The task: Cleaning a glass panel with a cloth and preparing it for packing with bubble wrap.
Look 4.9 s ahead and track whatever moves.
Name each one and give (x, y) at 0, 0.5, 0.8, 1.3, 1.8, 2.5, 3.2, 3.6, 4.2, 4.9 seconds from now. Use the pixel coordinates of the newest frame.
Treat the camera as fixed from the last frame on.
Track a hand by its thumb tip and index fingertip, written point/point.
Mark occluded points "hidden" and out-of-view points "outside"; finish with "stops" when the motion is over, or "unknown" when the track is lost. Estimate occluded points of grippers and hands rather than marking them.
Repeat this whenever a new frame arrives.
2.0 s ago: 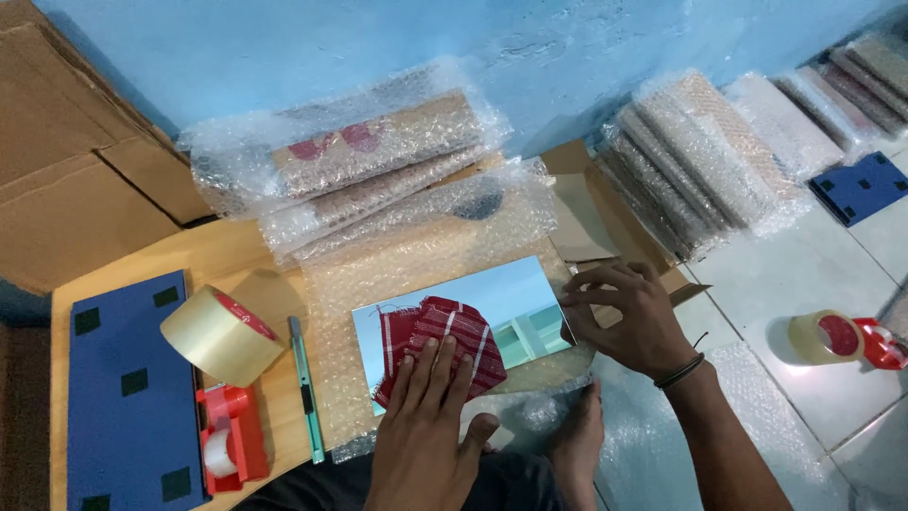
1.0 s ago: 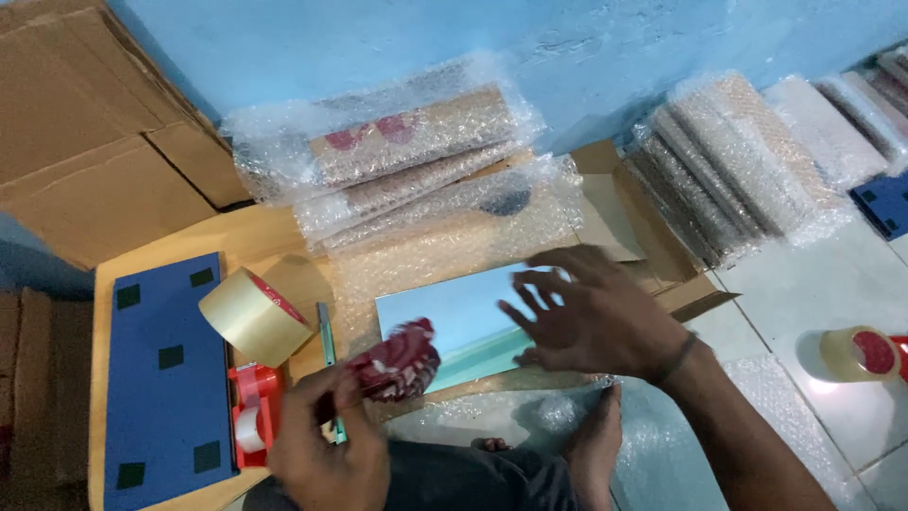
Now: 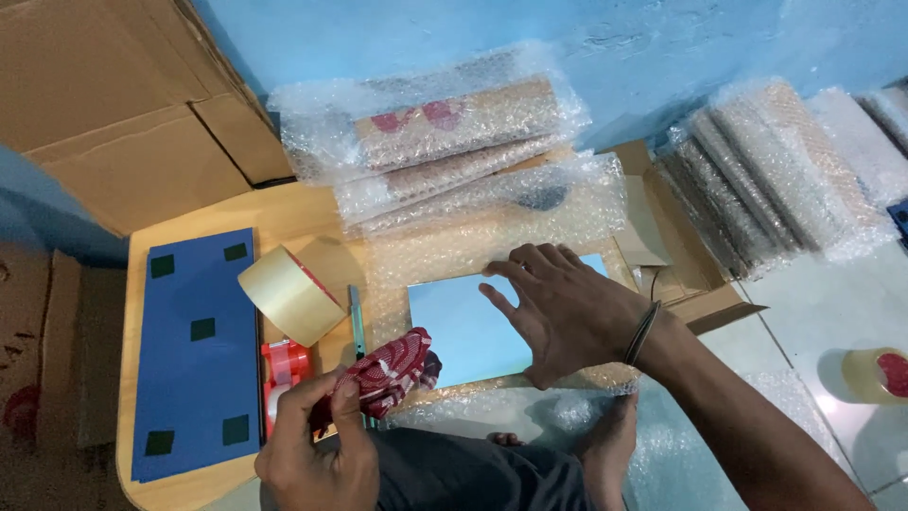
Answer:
red plaid cloth: (383, 375) (410, 377) (430, 410) (433, 411) (430, 413) (541, 274) (582, 313) (564, 285) (463, 306) (571, 284)
left hand: (349, 390)/(338, 386) (382, 406)/(377, 392) (457, 440)/(464, 441) (474, 452)/(471, 453) (471, 447)/(464, 451) (558, 320)/(566, 288) (612, 379)/(603, 342) (611, 342)/(590, 302) (492, 357)/(486, 330) (644, 354)/(603, 299)
right hand: (534, 379)/(490, 278) (530, 372)/(490, 271) (527, 373)/(484, 274) (521, 375)/(484, 275) (534, 375)/(524, 258) (622, 366)/(646, 292) (627, 360)/(610, 342) stops

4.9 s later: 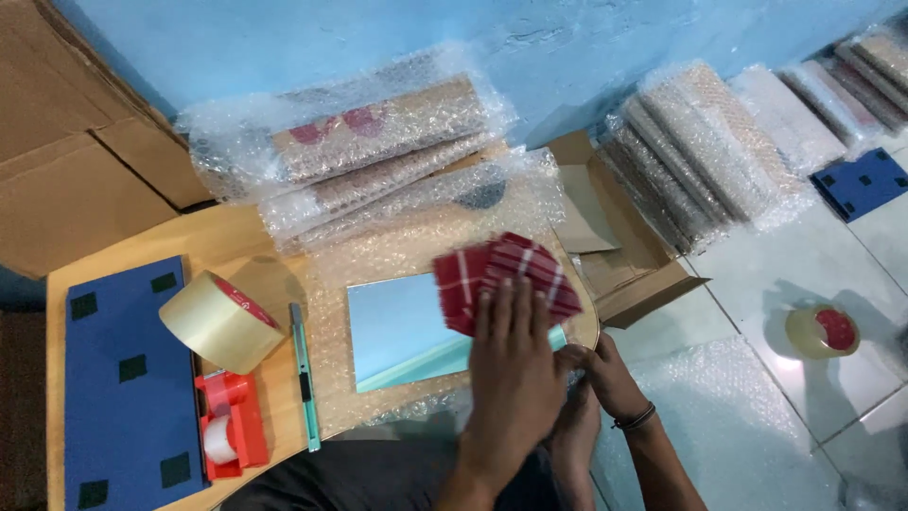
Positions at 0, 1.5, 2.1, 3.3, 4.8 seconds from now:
red plaid cloth: (505, 284) (510, 300) (514, 327) (390, 324) (411, 284)
left hand: (579, 348)/(538, 296) (539, 301)/(535, 295) (545, 338)/(534, 341) (409, 324)/(398, 325) (442, 293)/(438, 284)
right hand: (578, 350)/(563, 336) (571, 352)/(558, 330) (572, 353)/(558, 340) (584, 360)/(567, 332) (553, 345)/(552, 330)

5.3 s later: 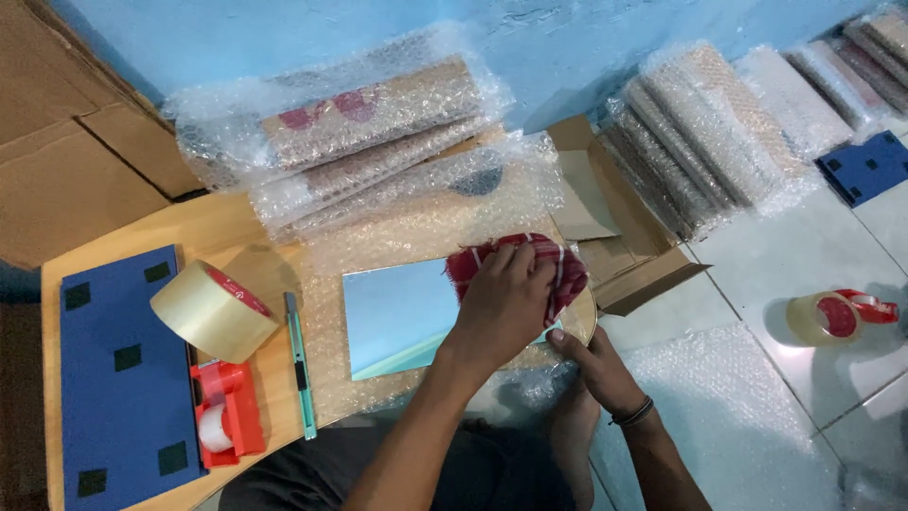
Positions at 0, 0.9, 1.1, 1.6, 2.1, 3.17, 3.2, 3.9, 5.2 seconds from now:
red plaid cloth: (519, 277) (389, 321) (399, 303) (504, 302) (513, 297) (387, 316) (381, 308) (519, 276) (444, 318)
left hand: (545, 288)/(545, 277) (412, 334)/(407, 322) (430, 322)/(429, 295) (534, 328)/(541, 308) (552, 315)/(558, 292) (402, 321)/(402, 318) (398, 313)/(398, 309) (558, 276)/(547, 257) (469, 340)/(472, 309)

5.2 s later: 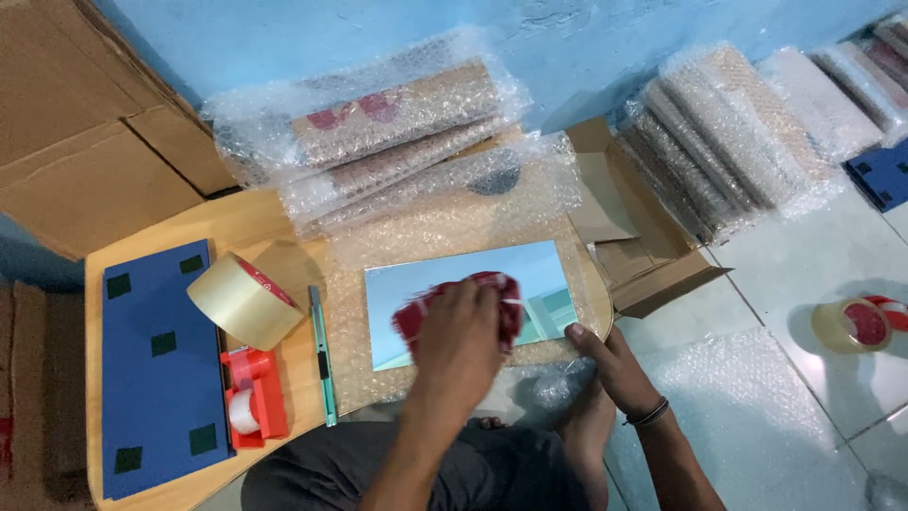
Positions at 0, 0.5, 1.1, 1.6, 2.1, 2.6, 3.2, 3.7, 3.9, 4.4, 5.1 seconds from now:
red plaid cloth: (461, 312) (520, 279) (524, 303) (417, 330) (381, 286) (494, 273) (528, 294) (485, 328) (444, 329) (395, 296) (502, 267)
left hand: (486, 334)/(489, 304) (557, 305)/(551, 260) (548, 332)/(555, 303) (440, 348)/(436, 334) (393, 298)/(381, 278) (534, 279)/(517, 255) (558, 318)/(556, 293) (505, 342)/(505, 325) (455, 339)/(457, 331) (397, 290)/(397, 283) (532, 268)/(523, 245)

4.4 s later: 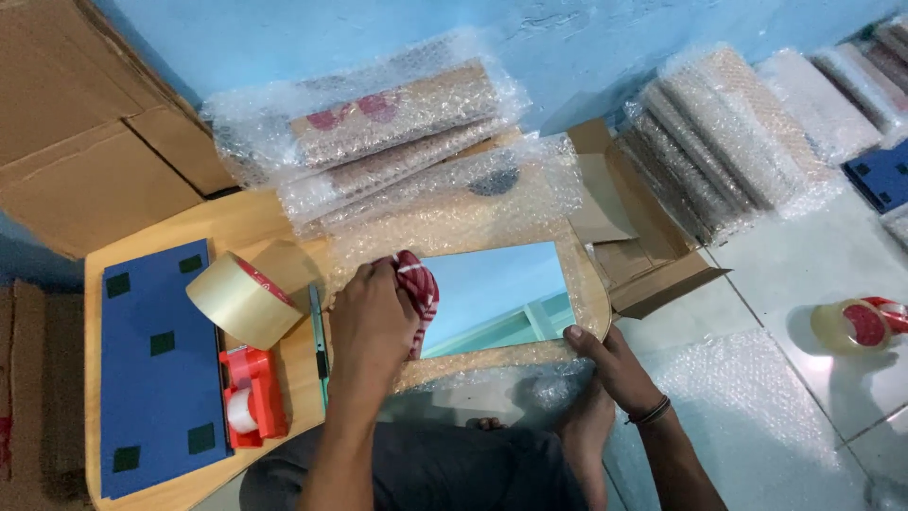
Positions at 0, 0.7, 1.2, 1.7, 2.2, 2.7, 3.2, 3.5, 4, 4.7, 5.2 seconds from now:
red plaid cloth: (394, 297) (501, 268) (528, 277) (488, 323) (405, 314) (400, 281) (523, 267) (531, 281) (541, 305) (522, 316) (502, 281)
left hand: (397, 291)/(396, 284) (532, 269)/(523, 247) (560, 286)/(559, 265) (505, 340)/(508, 324) (410, 319)/(410, 322) (419, 294)/(408, 268) (554, 271)/(548, 248) (559, 293)/(561, 272) (564, 329)/(568, 313) (549, 324)/(550, 303) (526, 277)/(527, 265)
right hand: (571, 329)/(564, 329) (572, 332)/(565, 319) (572, 331)/(570, 311) (577, 337)/(572, 323) (567, 330)/(574, 315) (571, 333)/(569, 312) (572, 329)/(564, 314) (599, 329)/(582, 316) (594, 358)/(585, 342) (606, 365)/(593, 342) (597, 351)/(586, 373)

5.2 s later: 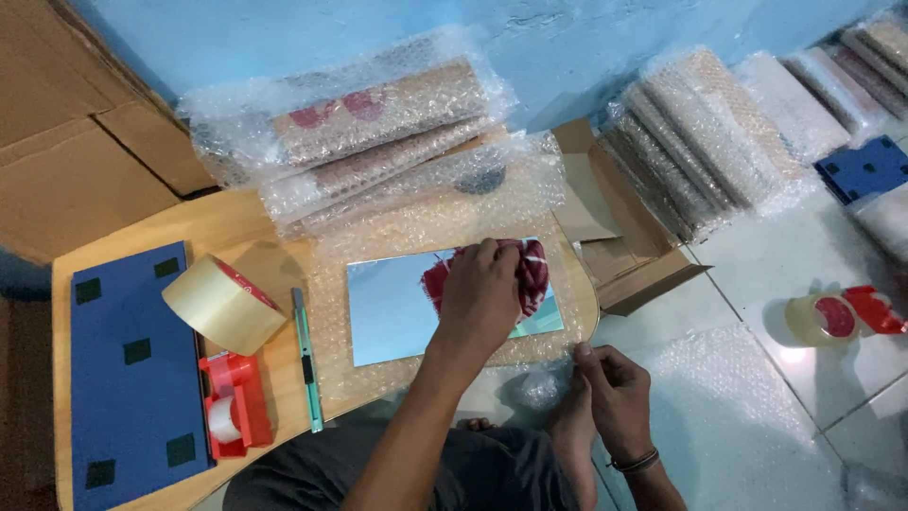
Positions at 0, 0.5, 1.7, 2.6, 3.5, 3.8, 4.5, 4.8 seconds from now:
red plaid cloth: (488, 280) (515, 293) (409, 296) (490, 294) (390, 302) (381, 286) (476, 265) (502, 269)
left hand: (512, 275)/(513, 264) (541, 305)/(545, 286) (428, 303)/(428, 291) (519, 308)/(521, 291) (405, 309)/(402, 303) (393, 286)/(395, 272) (516, 275)/(505, 245) (532, 281)/(532, 268)
right hand: (583, 349)/(573, 371) (585, 357)/(573, 364) (590, 356)/(569, 363) (552, 371)/(538, 377) (548, 369)/(534, 375) (549, 372)/(534, 377) (579, 362)/(565, 371) (573, 362)/(565, 380)

